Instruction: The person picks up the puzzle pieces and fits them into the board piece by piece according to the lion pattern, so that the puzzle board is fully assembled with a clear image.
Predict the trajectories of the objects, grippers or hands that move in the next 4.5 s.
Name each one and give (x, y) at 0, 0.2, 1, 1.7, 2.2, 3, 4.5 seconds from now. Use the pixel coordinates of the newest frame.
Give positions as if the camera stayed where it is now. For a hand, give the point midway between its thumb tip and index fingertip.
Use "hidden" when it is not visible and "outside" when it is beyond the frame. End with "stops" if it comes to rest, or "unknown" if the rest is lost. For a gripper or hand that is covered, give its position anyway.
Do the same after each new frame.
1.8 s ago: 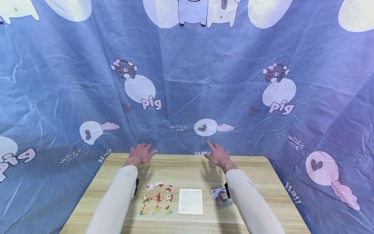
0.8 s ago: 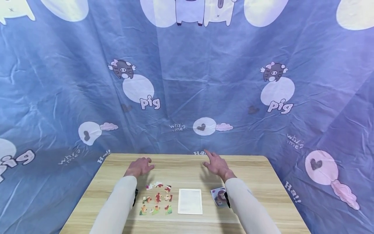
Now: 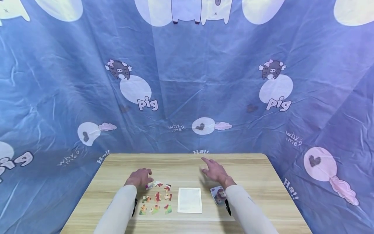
left hand: (154, 179) (153, 181) (151, 189) (150, 190) (148, 190) (149, 189) (154, 182)
right hand: (206, 165) (205, 167) (205, 177) (201, 183) (200, 189) (200, 192) (200, 202)

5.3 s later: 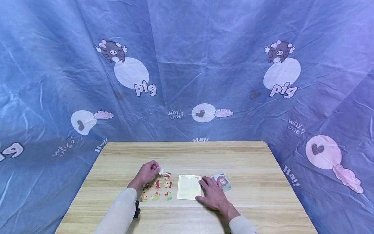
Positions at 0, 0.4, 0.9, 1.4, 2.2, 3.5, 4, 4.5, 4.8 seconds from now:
pink and white corner puzzle piece: (161, 171) (167, 174) (173, 177) (178, 178) (182, 180) stops
left hand: (162, 171) (170, 173) (176, 175) (180, 176) (183, 180) (186, 183) stops

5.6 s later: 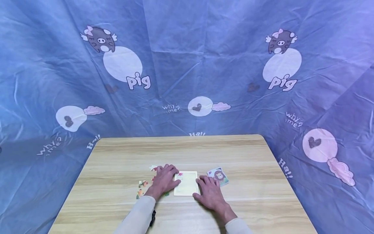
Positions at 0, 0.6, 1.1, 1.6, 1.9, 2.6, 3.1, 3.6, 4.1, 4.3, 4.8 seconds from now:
left hand: (183, 178) (176, 173) (170, 172) (162, 171) (159, 170) (157, 169) (156, 171) (154, 170) (153, 169) (155, 169) (160, 169)

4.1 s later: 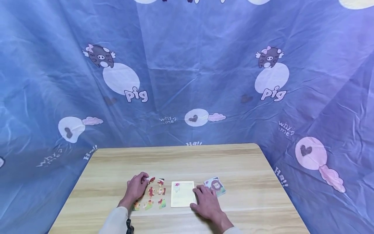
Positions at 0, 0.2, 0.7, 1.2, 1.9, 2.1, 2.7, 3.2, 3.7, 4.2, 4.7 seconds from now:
white and red-brown edge puzzle piece: (151, 179) (153, 179) (158, 179) (167, 180) (175, 182) (177, 183) (181, 185) (184, 186) stops
left hand: (151, 181) (153, 180) (158, 181) (167, 181) (175, 183) (177, 183) (182, 185) (185, 186) stops

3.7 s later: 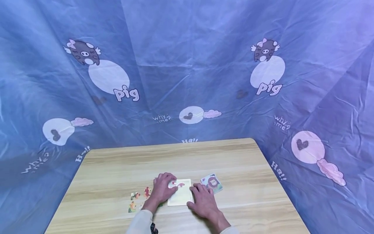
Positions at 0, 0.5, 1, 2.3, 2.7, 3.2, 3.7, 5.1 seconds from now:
left hand: (180, 185) (182, 186) (181, 186) (181, 184) (175, 183) (166, 181) (161, 181) (157, 183)

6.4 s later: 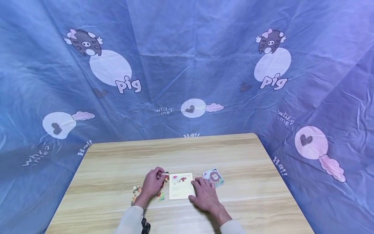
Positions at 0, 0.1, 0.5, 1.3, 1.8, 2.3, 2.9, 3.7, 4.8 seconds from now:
red-brown puzzle piece with dark green corner: (166, 176) (167, 176) (171, 176) (184, 178) (187, 179) stops
left hand: (168, 176) (168, 176) (173, 176) (186, 178) (189, 179) (190, 177) (191, 179) (190, 179) (184, 179)

